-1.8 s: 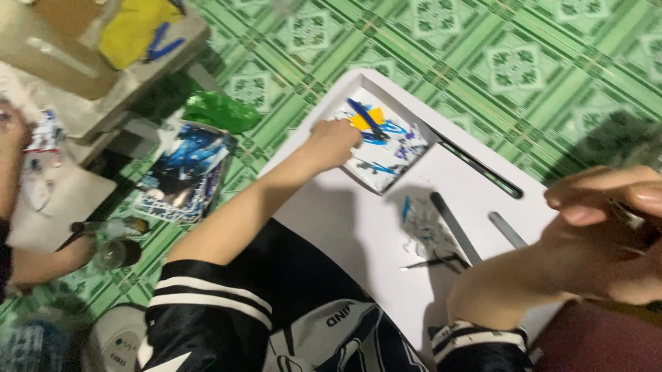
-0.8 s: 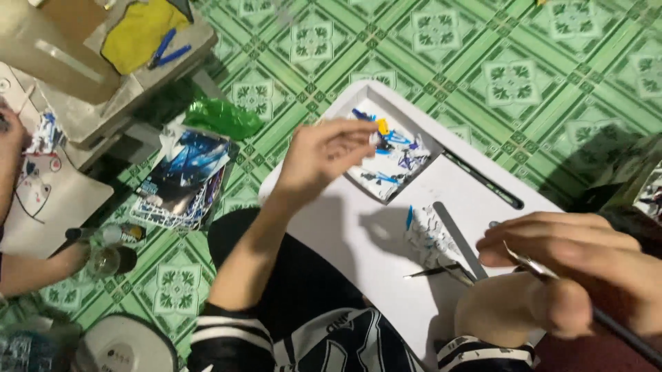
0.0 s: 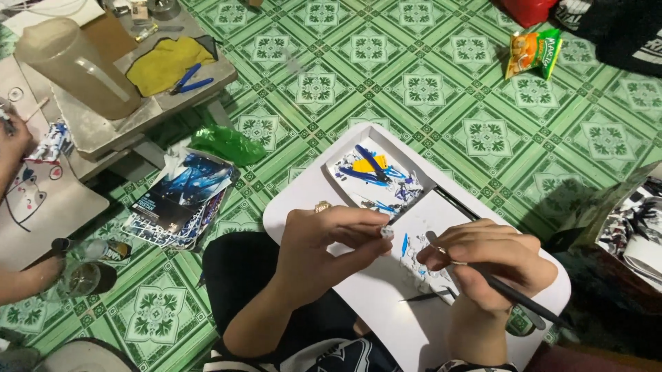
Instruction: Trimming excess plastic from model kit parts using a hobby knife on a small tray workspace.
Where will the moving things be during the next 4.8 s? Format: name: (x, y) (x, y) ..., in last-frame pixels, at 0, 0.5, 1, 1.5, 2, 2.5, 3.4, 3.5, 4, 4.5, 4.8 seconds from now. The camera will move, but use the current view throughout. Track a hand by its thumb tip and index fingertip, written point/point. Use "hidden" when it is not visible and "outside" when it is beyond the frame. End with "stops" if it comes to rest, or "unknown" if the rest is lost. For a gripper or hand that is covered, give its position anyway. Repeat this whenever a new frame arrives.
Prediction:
black hobby knife: (499, 286) (541, 284) (590, 257) (559, 252) (556, 260) (552, 258) (554, 257) (554, 255) (552, 253) (549, 252) (555, 250)
small white plastic model part: (387, 232) (442, 236) (496, 198) (491, 196) (493, 198) (494, 199) (499, 198) stops
left hand: (387, 244)/(384, 218) (438, 240)/(438, 230) (505, 201)/(503, 189) (498, 194)/(500, 183) (496, 196)/(491, 184) (500, 195)/(493, 185) (505, 194)/(497, 182) stops
right hand: (458, 265)/(452, 250) (505, 259)/(487, 246) (559, 234)/(553, 217) (537, 233)/(533, 220) (529, 237)/(529, 219) (533, 239)/(531, 223) (533, 233)/(531, 221) stops

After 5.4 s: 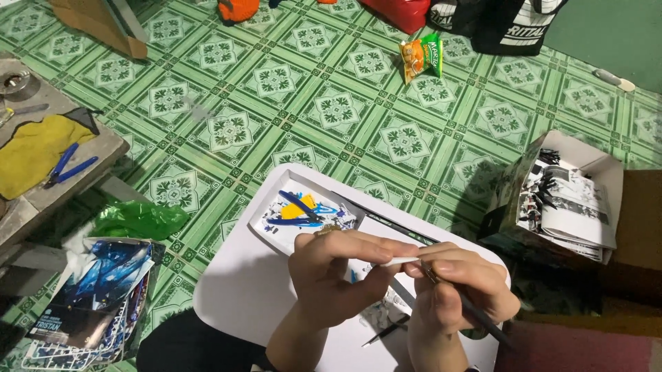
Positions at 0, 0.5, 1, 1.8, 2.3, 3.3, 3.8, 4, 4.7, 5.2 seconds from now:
black hobby knife: (465, 304) (466, 303) (464, 301) (464, 302) (459, 296) (442, 303) (440, 302) (442, 300) (443, 298) (449, 301)
small white plastic model part: (401, 260) (402, 261) (403, 260) (401, 260) (404, 243) (395, 254) stops
left hand: (398, 266)/(390, 258) (398, 268)/(388, 259) (399, 265)/(389, 257) (396, 265)/(388, 257) (393, 249)/(392, 248) (385, 268)/(383, 255) (384, 264)/(381, 256) (385, 261)/(382, 253) (385, 266)/(383, 254) (380, 265)/(383, 261)
right hand: (445, 284)/(441, 266) (445, 285)/(440, 267) (443, 283)/(440, 264) (445, 286)/(439, 267) (436, 271)/(436, 251) (415, 286)/(423, 265) (410, 279)/(419, 260) (412, 272)/(424, 256) (417, 271)/(427, 254) (424, 276)/(428, 258)

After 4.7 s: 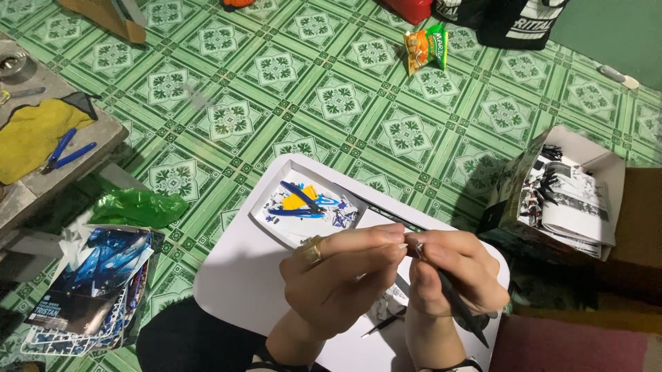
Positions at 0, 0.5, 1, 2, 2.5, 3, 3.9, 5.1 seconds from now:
black hobby knife: (449, 292) (455, 296) (445, 299) (448, 298) (456, 294) (446, 303) (438, 313) (441, 308)
small white plastic model part: (402, 245) (401, 245) (398, 247) (398, 248) (399, 243) (384, 254) stops
right hand: (423, 266)/(433, 249) (430, 270)/(435, 252) (418, 280)/(425, 258) (424, 269)/(427, 250) (426, 270)/(430, 252) (423, 280)/(427, 261) (413, 286)/(420, 269) (418, 282)/(425, 267)

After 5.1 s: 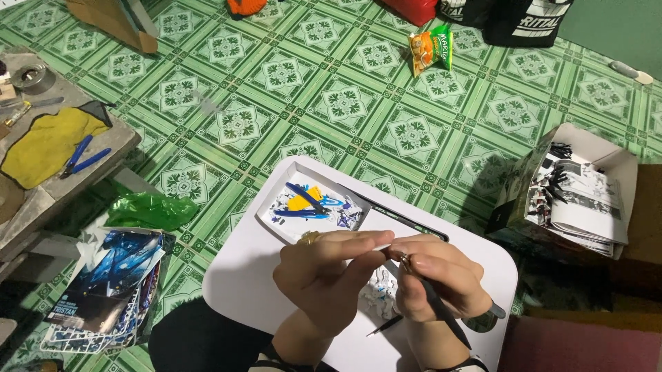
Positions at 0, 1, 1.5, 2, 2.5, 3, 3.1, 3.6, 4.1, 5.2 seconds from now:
black hobby knife: (435, 302) (429, 297) (434, 286) (455, 288) (460, 298) (456, 297) (455, 296) (454, 292) (455, 299) (456, 299)
small white plastic model part: (381, 248) (384, 252) (392, 235) (399, 244) (397, 245) (405, 246) (405, 245) (406, 242) (409, 251) (409, 251)
left hand: (379, 252)/(373, 244) (374, 251)/(373, 247) (393, 248)/(383, 234) (390, 255)/(389, 237) (384, 254)/(380, 244) (391, 262)/(386, 247) (390, 262)/(385, 247) (386, 261)/(385, 247) (389, 263)/(390, 254) (391, 262)/(391, 251)
right hand: (413, 276)/(420, 261) (409, 276)/(417, 259) (402, 246)/(407, 230) (422, 247)/(421, 235) (435, 269)/(431, 252) (444, 280)/(421, 258) (443, 278)/(420, 257) (438, 268)/(418, 254) (453, 289)/(423, 265) (450, 287)/(421, 266)

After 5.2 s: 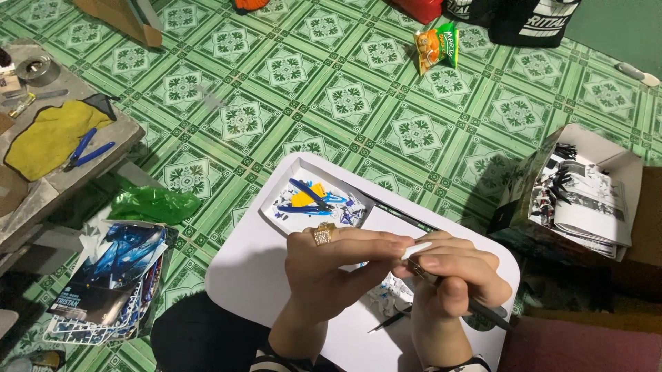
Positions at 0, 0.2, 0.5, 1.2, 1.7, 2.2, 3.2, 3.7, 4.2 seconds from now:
black hobby knife: (462, 298) (462, 297) (461, 298) (461, 301) (470, 295) (486, 279) (468, 302) (462, 300) (461, 298)
left hand: (398, 260)/(398, 249) (397, 260)/(397, 249) (397, 259)/(396, 249) (396, 264)/(396, 252) (398, 257)/(396, 246) (407, 265)/(410, 256) (399, 257)/(402, 244) stops
right hand: (456, 285)/(427, 264) (455, 283)/(427, 264) (451, 280)/(426, 263) (451, 286)/(427, 266) (500, 315)/(459, 264) (437, 255)/(452, 236) (437, 275)/(435, 257) (430, 276)/(431, 255) (429, 273)/(430, 254)

